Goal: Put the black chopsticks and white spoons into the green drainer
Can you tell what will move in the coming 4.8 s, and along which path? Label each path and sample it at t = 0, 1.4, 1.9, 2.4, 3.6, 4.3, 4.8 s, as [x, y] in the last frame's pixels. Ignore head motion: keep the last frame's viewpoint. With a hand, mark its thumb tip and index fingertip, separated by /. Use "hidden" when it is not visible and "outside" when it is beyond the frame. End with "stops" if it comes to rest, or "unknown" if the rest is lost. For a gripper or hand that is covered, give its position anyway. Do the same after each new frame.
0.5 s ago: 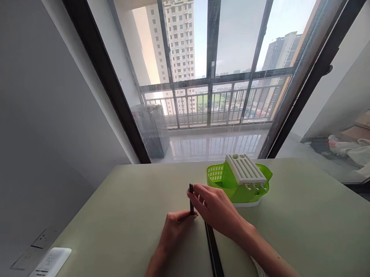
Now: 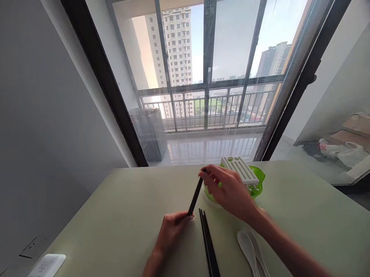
pair of black chopsticks: [196, 195] [218, 167] stops
pair of black chopsticks: [211, 246] [208, 239] hidden hidden [208, 237] [210, 234] [202, 214]
left hand: [192, 216]/[196, 217] [191, 212]/[193, 222] [192, 212]/[194, 222] [191, 211]/[193, 222] [192, 211]/[193, 221] [192, 211]/[194, 222] [206, 243]/[213, 262]
right hand: [202, 173]/[201, 179] [209, 255]/[212, 252] unknown

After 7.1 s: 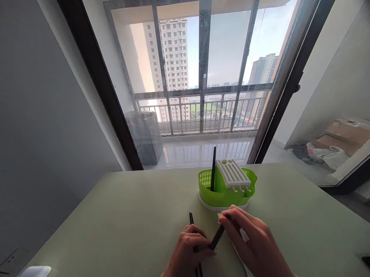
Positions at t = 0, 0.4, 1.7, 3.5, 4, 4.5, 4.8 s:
pair of black chopsticks: [219, 233] [219, 233] [224, 219] [211, 175] [212, 169] stops
left hand: [218, 257]/[216, 248] [217, 256]/[216, 249] [217, 255]/[214, 242] [192, 219]/[194, 221] [182, 213]/[182, 214] stops
right hand: [223, 222]/[223, 227] [222, 217]/[222, 232] [235, 198]/[238, 205] [205, 162]/[206, 164] [195, 257]/[201, 259] [199, 256]/[196, 251] [201, 254]/[198, 249]

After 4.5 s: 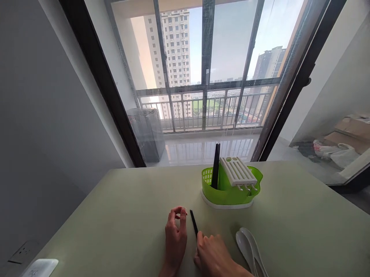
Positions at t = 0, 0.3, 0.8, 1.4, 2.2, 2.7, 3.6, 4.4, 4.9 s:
pair of black chopsticks: [198, 239] [197, 238] [198, 239] [199, 240] [200, 245] [195, 236] [204, 208] [215, 162] [215, 163]
left hand: [185, 210]/[185, 211] [186, 210]/[186, 212] [186, 210]/[187, 211] [187, 210]/[187, 212] [197, 216]/[199, 220] [187, 209]/[185, 204] [181, 167]/[179, 169] [213, 141]/[206, 143] [217, 147]/[211, 147]
right hand: [202, 252]/[199, 247] [203, 251]/[201, 245] [204, 249]/[201, 243] [204, 250]/[201, 243] [205, 259]/[202, 255] [198, 249]/[201, 264] unknown

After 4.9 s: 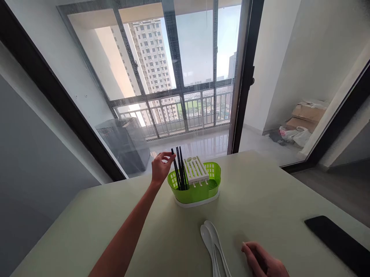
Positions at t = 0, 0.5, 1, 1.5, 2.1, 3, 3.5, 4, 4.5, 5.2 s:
white spoon: [214, 247] [214, 247] [214, 247] [214, 258] [182, 206] [179, 182] [184, 189] stops
white spoon: [210, 249] [210, 249] [210, 249] [210, 249] [210, 249] [210, 249] [210, 249] [217, 261] [184, 243] [172, 181]
left hand: [177, 154]/[174, 155] [192, 206]/[193, 210] [209, 231]/[206, 230] [205, 229]/[204, 231] [162, 187]/[162, 186] [177, 187]/[179, 183] [182, 198]/[186, 190] [210, 234]/[209, 229] [170, 207]/[173, 204] [163, 184]/[167, 179]

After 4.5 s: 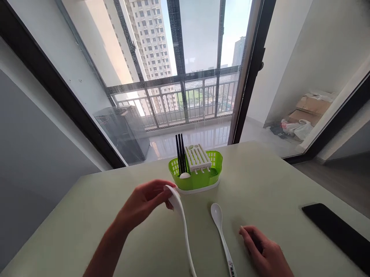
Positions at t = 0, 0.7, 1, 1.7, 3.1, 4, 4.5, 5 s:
white spoon: [184, 225] [172, 167] [174, 171] [174, 175] stops
white spoon: [223, 236] [223, 236] [223, 236] [223, 236] [155, 153] [171, 167] [169, 168] [165, 165]
left hand: [171, 191]/[173, 189] [163, 169]/[167, 165] [171, 174]/[175, 170] [196, 209]/[200, 200] [137, 153]/[139, 149] [166, 167]/[170, 164] [166, 168]/[170, 166] [158, 165]/[163, 163]

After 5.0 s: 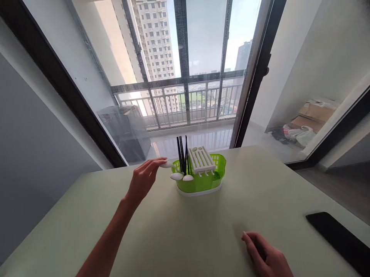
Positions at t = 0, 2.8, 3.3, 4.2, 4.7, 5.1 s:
white spoon: [170, 165] [211, 157] stops
left hand: [163, 165]/[168, 163] [167, 213]/[167, 197] [163, 216]/[165, 203] [164, 219]/[166, 206] stops

